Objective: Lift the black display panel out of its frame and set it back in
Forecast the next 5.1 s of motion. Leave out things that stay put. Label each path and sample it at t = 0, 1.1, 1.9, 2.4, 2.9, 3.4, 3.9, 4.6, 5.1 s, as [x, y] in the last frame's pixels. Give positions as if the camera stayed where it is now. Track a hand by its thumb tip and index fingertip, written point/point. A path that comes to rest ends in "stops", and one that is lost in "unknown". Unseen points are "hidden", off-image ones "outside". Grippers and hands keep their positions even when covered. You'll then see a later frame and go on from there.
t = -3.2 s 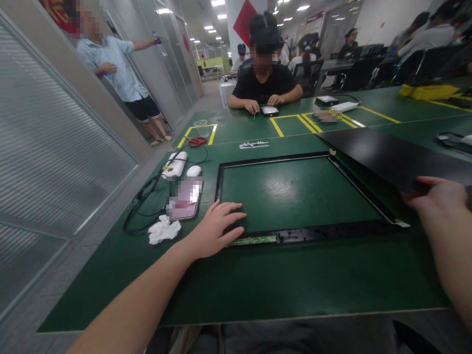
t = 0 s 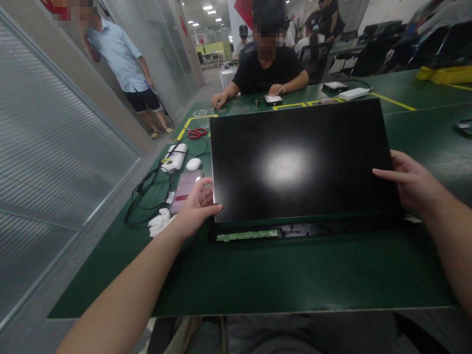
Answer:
black display panel: [299, 161] [299, 172] [297, 175] [297, 174] [297, 174] [299, 173] [296, 177] [294, 180] [294, 182]
right hand: [378, 175]/[376, 154] [372, 180]/[370, 162] [367, 181]/[364, 163] [367, 181]/[365, 161] [368, 181]/[365, 162] [370, 179]/[367, 159] [364, 181]/[363, 162] [361, 181]/[358, 166] [362, 181]/[357, 167]

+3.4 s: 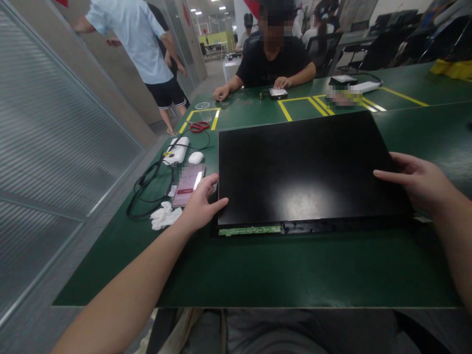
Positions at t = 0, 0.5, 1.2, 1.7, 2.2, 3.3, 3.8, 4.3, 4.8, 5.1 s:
black display panel: [304, 168] [300, 173] [299, 176] [298, 178] [298, 180] stops
right hand: [378, 176]/[376, 156] [371, 178]/[371, 159] [368, 178]/[366, 163] [369, 178]/[364, 164] [368, 178]/[363, 165] [365, 179]/[365, 167] [364, 179]/[365, 169] [362, 180]/[364, 171] [362, 182]/[364, 171] [367, 181]/[365, 170]

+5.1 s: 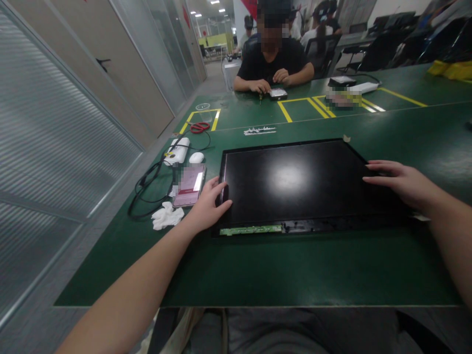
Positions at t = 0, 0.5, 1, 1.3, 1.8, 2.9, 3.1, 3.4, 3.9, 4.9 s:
left hand: [229, 201]/[228, 184] [230, 201]/[227, 185] [230, 201]/[229, 184] [229, 201]/[228, 186] [241, 220]/[249, 205] [236, 223]/[246, 207] [237, 222]/[246, 207] [237, 221]/[248, 205] [235, 209]/[244, 198] [186, 170]/[214, 171]

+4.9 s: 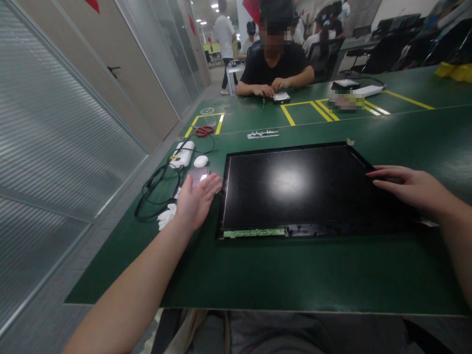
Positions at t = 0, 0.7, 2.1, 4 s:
left hand: [191, 173]/[218, 174] [225, 200]/[228, 192] [223, 188]/[220, 177] [238, 201]/[229, 191]

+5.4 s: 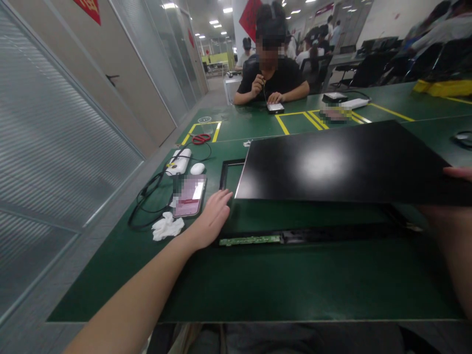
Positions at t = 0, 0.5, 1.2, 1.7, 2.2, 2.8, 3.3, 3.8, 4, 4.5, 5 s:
black display panel: hidden hidden [414, 157] [414, 157] [398, 154] [319, 173] [287, 183] [289, 186] [290, 188] stops
left hand: [228, 207]/[234, 195] [236, 219]/[237, 201] unknown

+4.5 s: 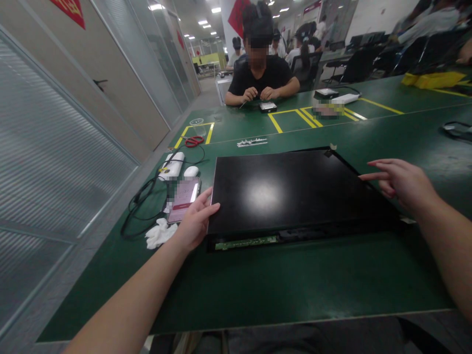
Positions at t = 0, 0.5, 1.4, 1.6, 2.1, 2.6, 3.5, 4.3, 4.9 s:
left hand: [223, 206]/[221, 186] [226, 208]/[223, 190] [225, 206]/[221, 189] [225, 206]/[221, 189] [226, 207]/[221, 190] [225, 207]/[222, 190] [225, 208]/[221, 191] [224, 207]/[219, 193] [224, 210]/[222, 196]
right hand: [379, 166]/[370, 164] [365, 177]/[361, 172] [375, 174]/[367, 171] [369, 181]/[362, 176] [369, 188]/[357, 178] stops

